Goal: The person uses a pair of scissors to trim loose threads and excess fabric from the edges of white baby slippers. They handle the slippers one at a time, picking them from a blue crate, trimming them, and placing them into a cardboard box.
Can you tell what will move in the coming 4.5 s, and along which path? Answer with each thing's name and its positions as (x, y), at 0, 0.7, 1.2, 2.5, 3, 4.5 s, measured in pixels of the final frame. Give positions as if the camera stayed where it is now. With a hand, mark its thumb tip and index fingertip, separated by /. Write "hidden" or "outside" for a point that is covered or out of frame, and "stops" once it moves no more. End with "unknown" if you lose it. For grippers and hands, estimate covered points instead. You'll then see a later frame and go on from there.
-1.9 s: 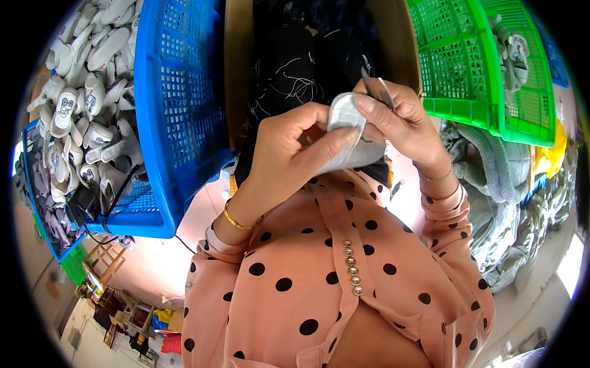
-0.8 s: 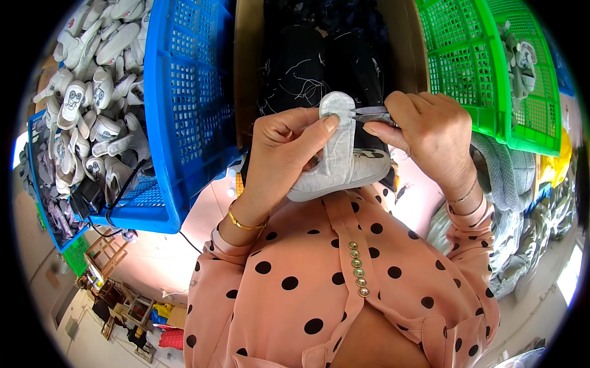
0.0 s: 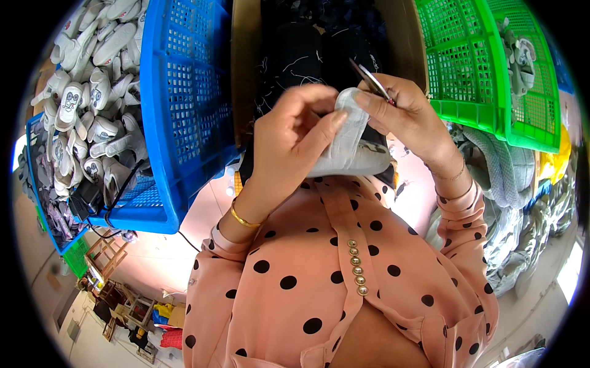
white baby slipper with strap: (347, 152) (335, 131) (338, 150) (335, 140) (336, 138) (341, 132)
small metal thread scissors: (373, 84) (384, 76) (379, 77) (359, 113) (361, 110) (362, 109)
left hand: (344, 118)/(339, 107) (320, 114)/(313, 92) (336, 122)/(337, 116) (317, 100)/(318, 106) stops
right hand: (355, 101)/(356, 109) (363, 88)/(362, 99) (351, 88)/(358, 96) (345, 124)/(378, 113) (349, 125)/(381, 116) (349, 125)/(378, 108)

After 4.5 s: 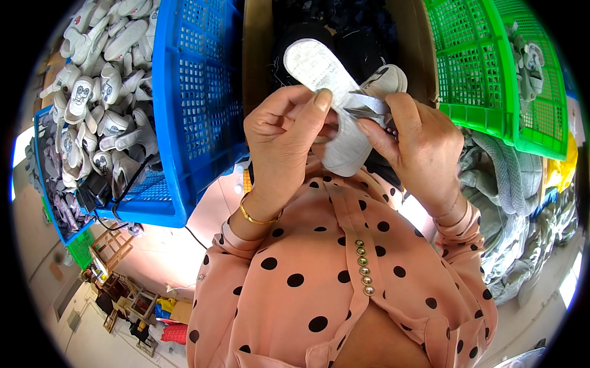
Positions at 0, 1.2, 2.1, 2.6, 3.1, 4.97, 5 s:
white baby slipper with strap: (350, 132) (360, 121) (353, 101) (354, 96) (342, 144) (346, 148) (346, 148)
small metal thread scissors: (372, 109) (369, 105) (439, 59) (408, 59) (375, 113) (363, 142) (363, 142)
left hand: (324, 98)/(325, 103) (319, 89)/(323, 96) (305, 80)/(309, 88) (292, 66)/(303, 72) (305, 128)/(298, 126) (339, 141)/(340, 138) (340, 141)/(341, 139)
right hand: (358, 125)/(387, 109) (359, 119)/(397, 117) (418, 46)/(425, 44) (397, 61)/(396, 51) (357, 120)/(367, 103) (362, 152)/(385, 146) (362, 152)/(385, 147)

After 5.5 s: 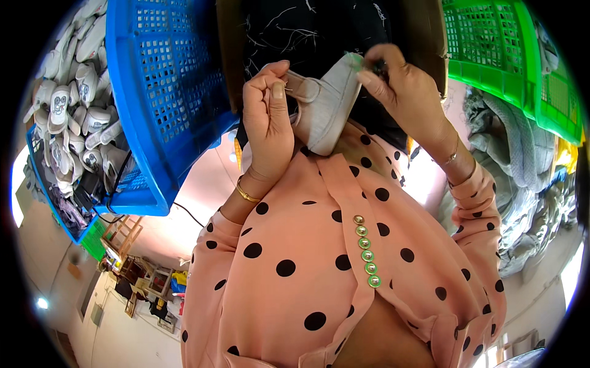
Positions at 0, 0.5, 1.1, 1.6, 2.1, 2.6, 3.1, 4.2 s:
white baby slipper with strap: (329, 104) (341, 107) (343, 95) (358, 75) (337, 79) (349, 89) (355, 107) (349, 104)
small metal thread scissors: (374, 67) (381, 71) (387, 81) (429, 68) (404, 102) (396, 102) (391, 106) (388, 87)
left hand: (279, 85)/(281, 78) (322, 132)/(319, 116) (326, 87)/(322, 76) (288, 136)/(310, 114) (349, 118)/(347, 88) (340, 118)/(342, 90) (349, 89)/(348, 85) (340, 68)/(339, 65)
right hand: (352, 80)/(376, 66) (369, 79)/(367, 53) (367, 82)/(381, 63) (403, 73)/(399, 54) (374, 106)/(379, 63) (372, 104)/(367, 72) (370, 115)/(362, 86) (377, 95)/(400, 92)

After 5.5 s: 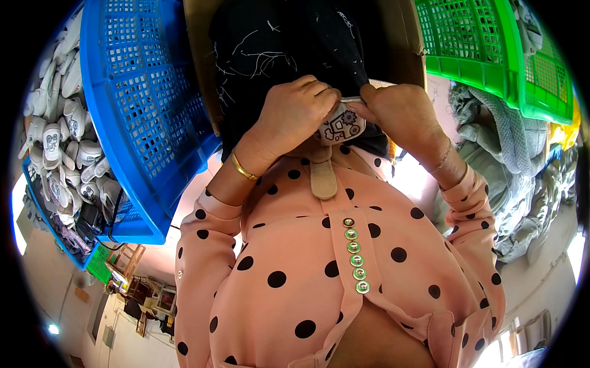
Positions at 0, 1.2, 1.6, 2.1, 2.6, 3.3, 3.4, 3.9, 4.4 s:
white baby slipper with strap: (336, 124) (308, 128) (309, 128) (305, 135) (303, 136) (305, 127) (305, 126) (302, 144) (299, 168)
small metal thread scissors: (355, 100) (363, 107) (361, 109) (321, 115) (312, 112) (336, 95) (344, 107) (333, 123) (336, 135)
left hand: (329, 105)/(332, 99) (262, 95)/(253, 93) (293, 121)/(293, 111) (289, 119)/(290, 116) (290, 119)/(290, 114) (282, 147)/(291, 127) (285, 142)/(289, 128) (286, 142)/(291, 137) (282, 148)/(293, 140)
right hand: (353, 107)/(378, 104) (350, 120)/(340, 101) (345, 123)/(340, 100) (322, 128)/(349, 113) (320, 121)/(340, 113) (321, 111)/(342, 91) (319, 125)/(333, 96) (313, 135)/(308, 120) (319, 158)/(341, 128)

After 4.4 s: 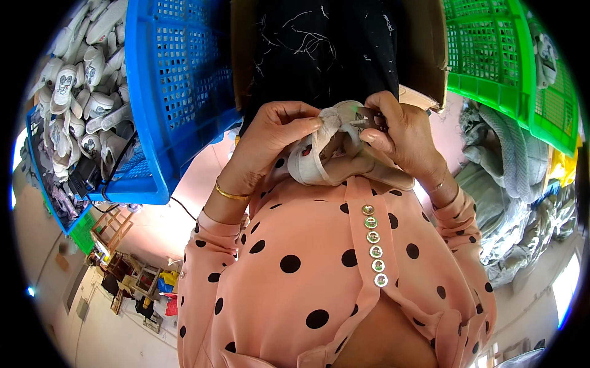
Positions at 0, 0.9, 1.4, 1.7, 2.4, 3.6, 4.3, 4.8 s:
white baby slipper with strap: (330, 144) (327, 150) (322, 152) (327, 147) (332, 146) (332, 146) (345, 106) (331, 105)
small metal thread scissors: (371, 119) (346, 119) (337, 121) (359, 115) (372, 108) (361, 103) (369, 75) (368, 77)
left hand: (318, 121)/(327, 118) (320, 125)/(328, 120) (318, 125)/(328, 120) (314, 123)/(324, 118) (311, 117)/(328, 111) (323, 118)/(332, 107) (333, 110)/(332, 101) (233, 77)/(234, 67)
right hand: (353, 136)/(375, 115) (342, 131)/(369, 121) (333, 121)/(335, 103) (336, 126)/(345, 102) (356, 122)/(373, 105) (345, 118)/(345, 113) (356, 87)/(353, 95) (352, 84)/(353, 91)

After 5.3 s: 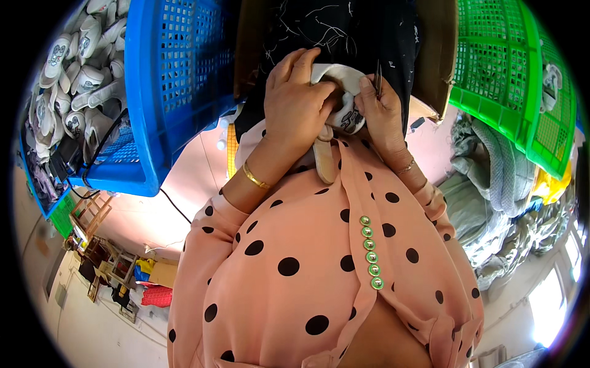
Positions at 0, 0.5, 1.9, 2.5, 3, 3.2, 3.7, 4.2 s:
white baby slipper with strap: (339, 98) (345, 101) (338, 102) (340, 102) (346, 100) (345, 102) (340, 104) (327, 100)
small metal thread scissors: (379, 81) (368, 100) (376, 97) (365, 75) (366, 68) (359, 90) (346, 90) (370, 89)
left hand: (328, 100)/(333, 88) (338, 93)/(339, 86) (321, 104)/(325, 99) (329, 100)/(335, 88) (337, 94)/(340, 88) (332, 93)/(335, 88) (328, 93)/(325, 89) (256, 74)/(259, 60)
right hand: (360, 80)/(355, 87) (367, 111)/(393, 107) (364, 112)/(391, 100) (348, 80)/(359, 84) (355, 74)/(370, 74) (358, 104)/(385, 93) (357, 101)/(371, 95) (359, 103)/(381, 87)

